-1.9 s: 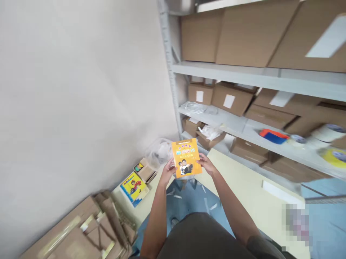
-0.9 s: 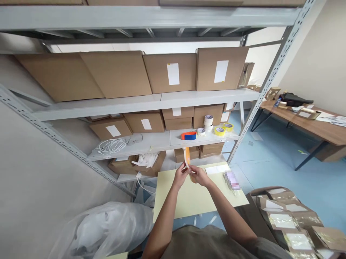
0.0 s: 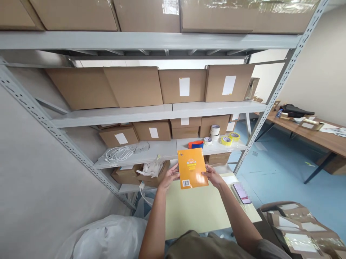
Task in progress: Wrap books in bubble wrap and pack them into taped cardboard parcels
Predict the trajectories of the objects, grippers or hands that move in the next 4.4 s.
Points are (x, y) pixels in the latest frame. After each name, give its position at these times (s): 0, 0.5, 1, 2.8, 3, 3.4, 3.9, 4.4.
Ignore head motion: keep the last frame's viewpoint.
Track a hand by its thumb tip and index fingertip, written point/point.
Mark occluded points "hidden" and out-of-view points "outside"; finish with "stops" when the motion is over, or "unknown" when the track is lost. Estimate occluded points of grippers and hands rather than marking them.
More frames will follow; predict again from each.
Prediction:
orange book: (192, 168) (192, 165) (192, 170) (173, 193) stops
left hand: (181, 174)/(180, 163) (197, 173)/(194, 164) (184, 175)/(181, 166) (167, 200)/(165, 195) (166, 193)/(165, 189) (184, 172)/(183, 167) (198, 159)/(196, 152) (193, 163)/(191, 157)
right hand: (203, 173)/(202, 167) (195, 179)/(192, 168) (204, 173)/(201, 167) (177, 194)/(179, 192) (180, 187)/(183, 185) (198, 171)/(199, 167) (202, 146)/(200, 140) (199, 147)/(196, 146)

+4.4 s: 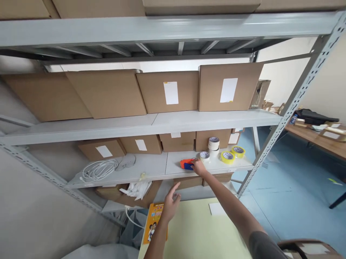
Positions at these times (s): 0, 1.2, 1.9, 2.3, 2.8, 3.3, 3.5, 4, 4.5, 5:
red and blue tape dispenser: (188, 165) (226, 237) (230, 243) stops
left hand: (180, 194)/(179, 184) (188, 238)/(186, 226) outside outside outside outside outside outside outside outside
right hand: (192, 167)/(188, 165) (228, 250)/(226, 244) (174, 246)/(173, 241) outside outside unknown

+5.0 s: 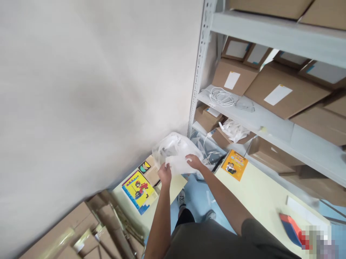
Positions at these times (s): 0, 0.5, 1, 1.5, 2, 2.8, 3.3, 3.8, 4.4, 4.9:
red and blue tape dispenser: (292, 229) (292, 229) (292, 229) (292, 229) (292, 229) (292, 229) (292, 229) (292, 229) (292, 221) (295, 224)
white bubble wrap sheet: (179, 165) (177, 167) (178, 158) (203, 165) (268, 196) (243, 187) (236, 182) (235, 189) (239, 192) (241, 193)
left hand: (168, 164)/(170, 164) (164, 165)/(166, 161) (165, 161)/(168, 159) (209, 182)/(209, 181) (283, 205)/(273, 196) (234, 173)/(231, 172) (234, 184)/(237, 179) (227, 193)/(229, 189) (235, 197)/(237, 192) (238, 203)/(241, 196)
right hand: (188, 161)/(184, 160) (182, 157)/(180, 157) (188, 149)/(185, 146) (214, 165)/(212, 159) (288, 198)/(272, 191) (265, 196)/(264, 198) (252, 196)/(253, 197) (262, 203)/(261, 201) (283, 222)/(288, 220) (260, 211)/(264, 208)

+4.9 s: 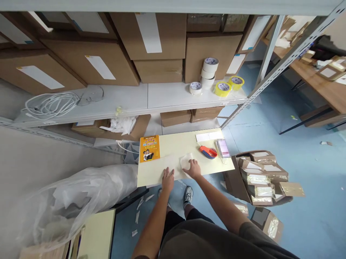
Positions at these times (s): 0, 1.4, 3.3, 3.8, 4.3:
orange book: (150, 148) (150, 149) (151, 170) stops
left hand: (173, 178)/(174, 170) (150, 167)/(150, 159) (143, 179)/(144, 176) (145, 179)/(146, 179) (150, 176)/(148, 175)
right hand: (187, 168)/(189, 162) (157, 159)/(156, 154) (156, 180)/(154, 171) (154, 180)/(155, 171) unknown

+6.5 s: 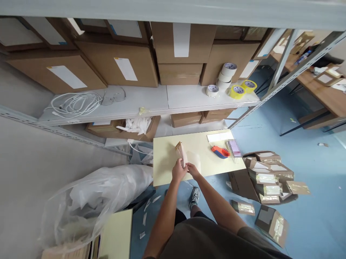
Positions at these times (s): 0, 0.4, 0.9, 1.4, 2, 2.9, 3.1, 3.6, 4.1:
orange book: (181, 156) (188, 160) (183, 158) (162, 149) (168, 152) stops
white bubble wrap sheet: (188, 160) (191, 162) (184, 161) (163, 151) (166, 154) stops
left hand: (185, 166)/(183, 160) (200, 173)/(199, 167) (177, 167)/(180, 165) (160, 162)/(160, 156) (153, 171)/(153, 162) outside outside outside outside
right hand: (184, 166)/(183, 166) (203, 164)/(201, 163) (191, 161)/(190, 162) (166, 153)/(168, 153) (171, 158)/(171, 151) outside outside outside outside

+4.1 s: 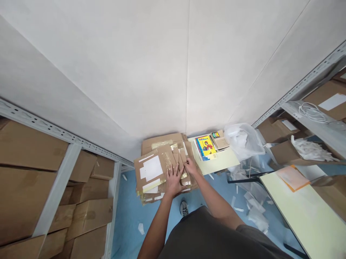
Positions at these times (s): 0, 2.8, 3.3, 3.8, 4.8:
left hand: (186, 186)/(183, 167) (187, 186)/(193, 175) (181, 181)/(186, 168) (185, 181)/(185, 171) (180, 176)/(178, 168)
right hand: (184, 163)/(183, 162) (193, 161)/(194, 160) (193, 160)/(195, 160) (192, 158)/(192, 157) (191, 163)/(193, 156)

